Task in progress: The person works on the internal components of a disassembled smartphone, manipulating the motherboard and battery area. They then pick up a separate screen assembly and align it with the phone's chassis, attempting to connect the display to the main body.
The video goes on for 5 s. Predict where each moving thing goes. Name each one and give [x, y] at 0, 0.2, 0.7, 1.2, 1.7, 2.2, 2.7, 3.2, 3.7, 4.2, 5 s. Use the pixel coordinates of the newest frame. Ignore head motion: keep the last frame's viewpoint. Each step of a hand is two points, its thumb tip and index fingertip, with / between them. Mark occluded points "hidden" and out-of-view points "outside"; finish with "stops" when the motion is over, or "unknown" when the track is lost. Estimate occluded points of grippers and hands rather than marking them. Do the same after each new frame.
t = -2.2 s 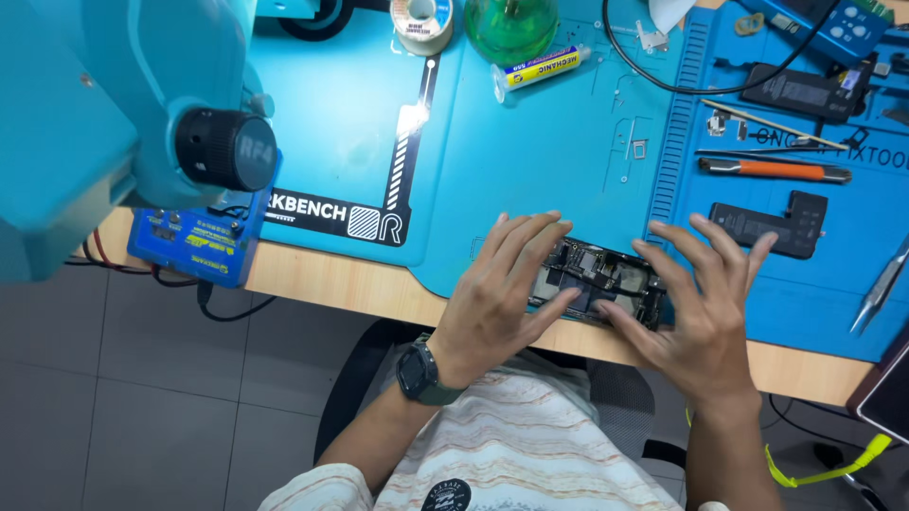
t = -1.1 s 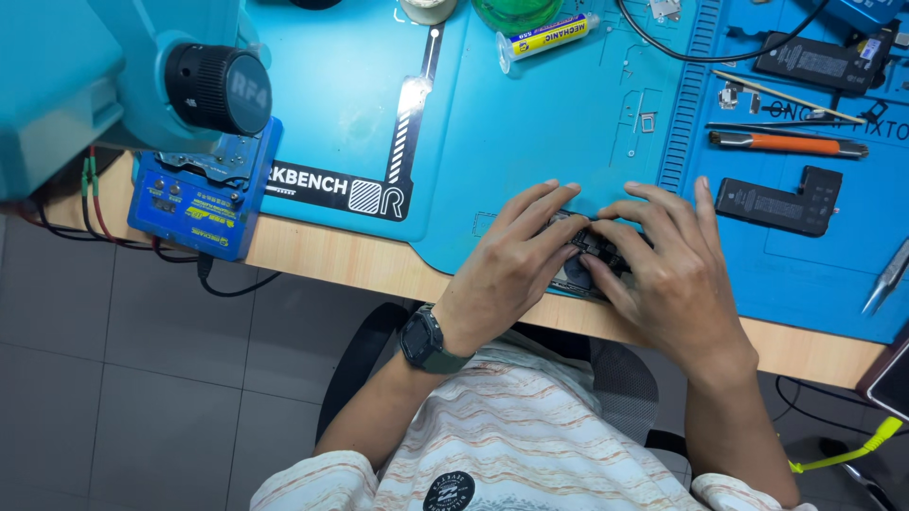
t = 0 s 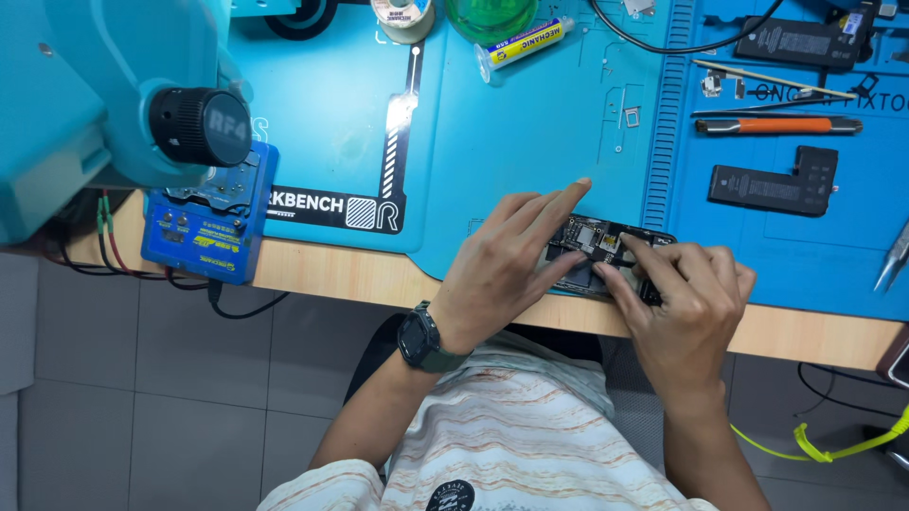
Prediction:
opened smartphone chassis: [599, 255] [598, 255] [593, 255] [594, 254] [594, 254] [587, 253] stops
left hand: [585, 255]/[587, 181] [586, 236]/[579, 181] [562, 220]/[569, 198] [570, 222]/[577, 211] [582, 240]/[576, 204] [571, 261]/[582, 198] [573, 263]/[575, 189] [572, 261]/[577, 192] [574, 262]/[579, 195] [562, 245]/[576, 210] [563, 225]/[574, 210]
right hand: [597, 265]/[627, 237] [601, 259]/[626, 237] [596, 262]/[625, 236] [597, 255]/[625, 237] [593, 260]/[625, 241] [589, 261]/[607, 217] [589, 256]/[604, 220] [585, 255]/[597, 220] [584, 251]/[593, 221] [585, 252]/[591, 220] [583, 243]/[590, 222]

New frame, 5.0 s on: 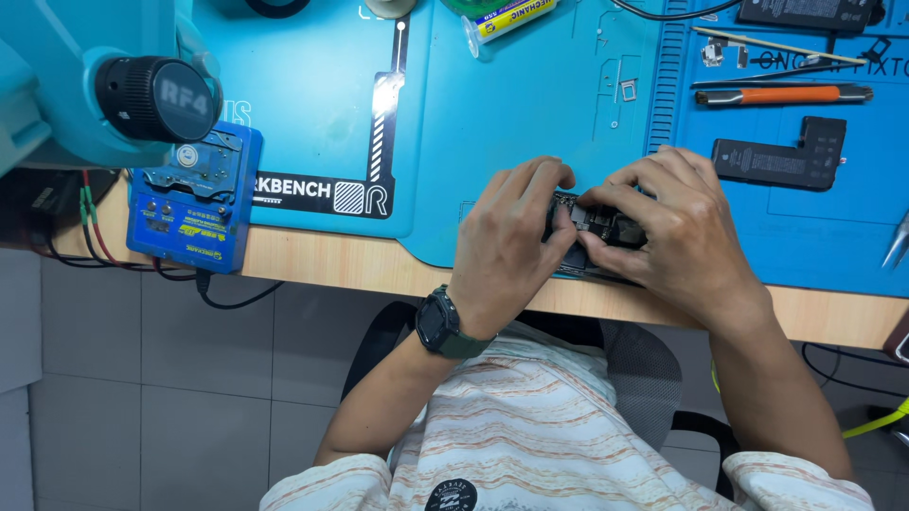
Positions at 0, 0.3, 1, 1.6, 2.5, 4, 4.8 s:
opened smartphone chassis: [579, 233] [579, 231] [582, 229] [578, 236] [587, 236] [599, 235] [605, 236]
left hand: [557, 205]/[568, 189] [560, 205]/[564, 188] [566, 203]/[579, 182] [568, 208]/[567, 173] [579, 266]/[574, 228] [595, 191]/[584, 211] [586, 182]/[583, 200]
right hand: [580, 224]/[586, 202] [580, 225]/[585, 200] [581, 228]/[592, 203] [576, 231]/[589, 207] [622, 246]/[626, 236] [618, 212]/[625, 191] [616, 225]/[628, 198]

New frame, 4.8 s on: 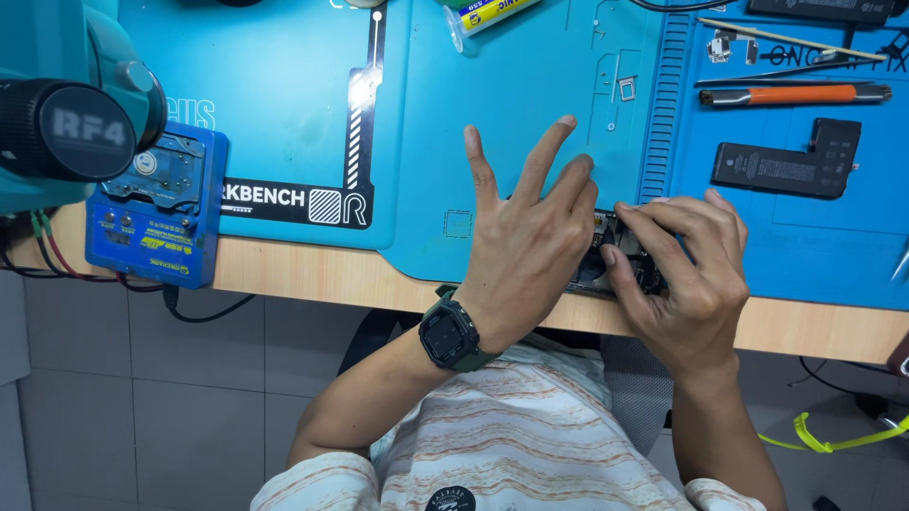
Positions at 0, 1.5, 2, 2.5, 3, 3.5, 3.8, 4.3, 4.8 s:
opened smartphone chassis: [596, 253] [583, 252] [584, 251] [591, 254] [593, 255] [592, 258] [589, 253] [592, 254] [575, 250]
left hand: [577, 194]/[574, 213] [572, 229]/[588, 219] [567, 233]/[578, 223] [594, 221]/[580, 231] [606, 223]/[582, 238] [598, 226]/[600, 224] [572, 237]/[575, 228] [594, 215]/[579, 232] [558, 241]/[579, 195]
right hand: [608, 240]/[621, 211] [598, 232]/[593, 221] [598, 236]/[598, 218] [613, 237]/[617, 223] [621, 237]/[618, 228] [607, 249]/[604, 234] [629, 244]/[617, 232] [621, 254]/[607, 235] [604, 242]/[608, 258]

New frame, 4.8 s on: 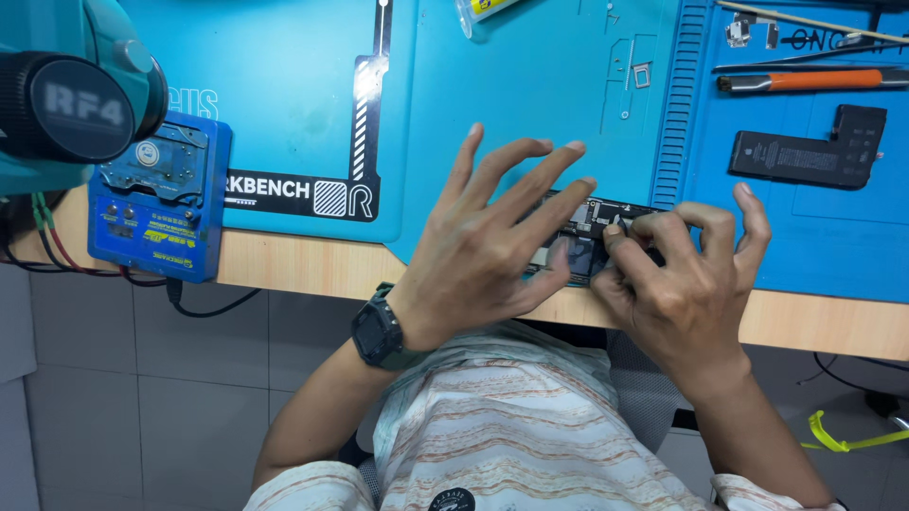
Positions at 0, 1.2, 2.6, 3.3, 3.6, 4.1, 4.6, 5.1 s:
opened smartphone chassis: [585, 244] [599, 301] [588, 304] stops
left hand: [568, 235]/[590, 187] [531, 262]/[548, 239] [548, 265]/[555, 259] [506, 259]/[545, 247] [527, 259]/[551, 246] [542, 259]/[552, 246] stops
right hand: [614, 237]/[618, 253] [573, 370]/[691, 297] [621, 341]/[652, 305] [643, 320]/[644, 296] [643, 323]/[643, 295] [645, 321]/[640, 296] [646, 326]/[644, 294] [641, 329]/[643, 292]

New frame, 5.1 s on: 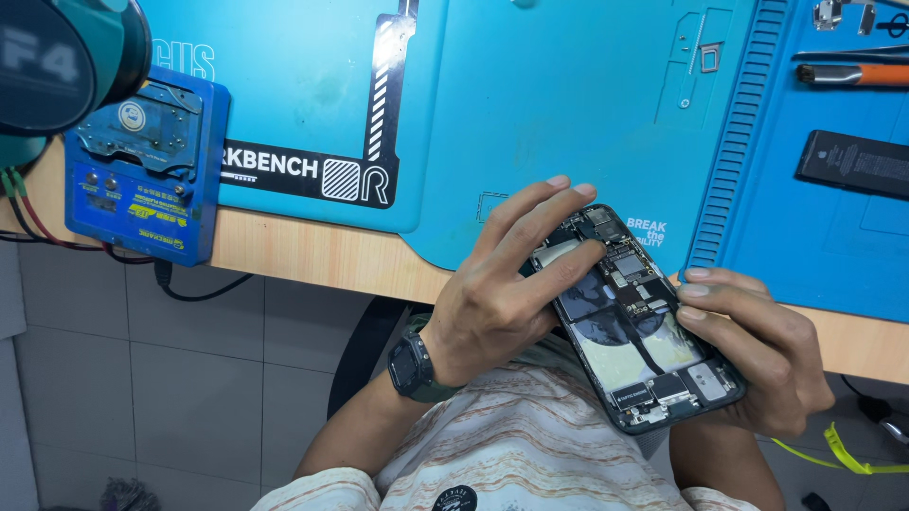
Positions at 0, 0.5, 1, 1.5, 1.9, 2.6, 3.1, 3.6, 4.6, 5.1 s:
opened smartphone chassis: [633, 317] [635, 319] [636, 320] [634, 319] [628, 318] [609, 316] [601, 313] stops
left hand: [584, 261]/[596, 249] [605, 252]/[600, 259] [590, 251]/[613, 252] [590, 255]/[614, 252] [593, 243]/[617, 250] [575, 251]/[598, 258] [576, 252]/[595, 260] [574, 250]/[595, 260] [570, 254]/[589, 252] [571, 257]/[589, 252]
right hand: [694, 352]/[695, 308] [691, 346]/[691, 307] [691, 347]/[691, 308] [685, 346]/[688, 310] [689, 358]/[677, 309] [644, 284]/[640, 264] [632, 257]/[620, 246] [626, 271]/[614, 248] [626, 257]/[625, 248] [629, 250]/[622, 247]

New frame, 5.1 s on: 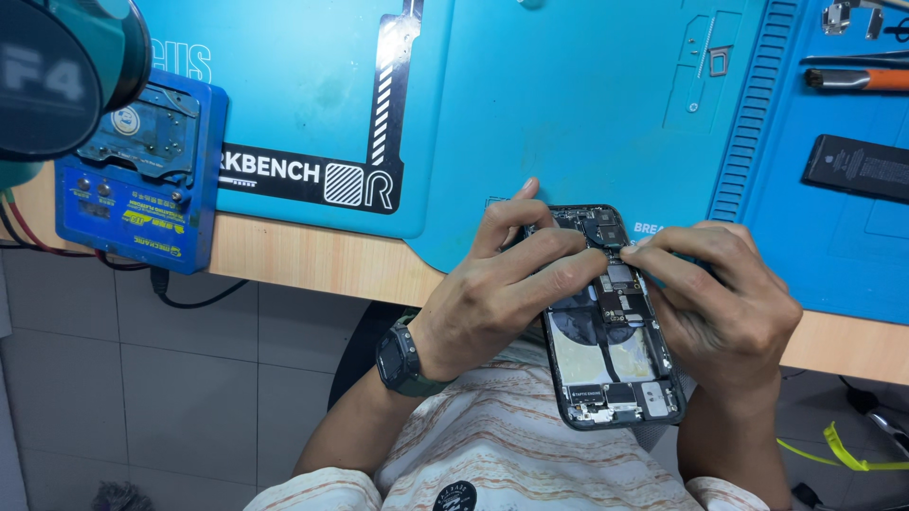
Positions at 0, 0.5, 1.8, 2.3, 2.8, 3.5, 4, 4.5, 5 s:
left hand: [581, 263]/[599, 258] [580, 263]/[600, 259] [585, 256]/[607, 240] [578, 256]/[602, 241] [579, 252]/[598, 241] [576, 251]/[597, 244] [571, 242]/[597, 232] [565, 244]/[594, 243] [581, 263]/[575, 264]
right hand: [636, 254]/[630, 252] [630, 264]/[626, 256] [631, 258]/[640, 246] [634, 256]/[621, 245] [624, 265]/[616, 247] [642, 245]/[626, 244] [619, 257]/[617, 251] [638, 261]/[625, 247] [641, 284]/[658, 238]

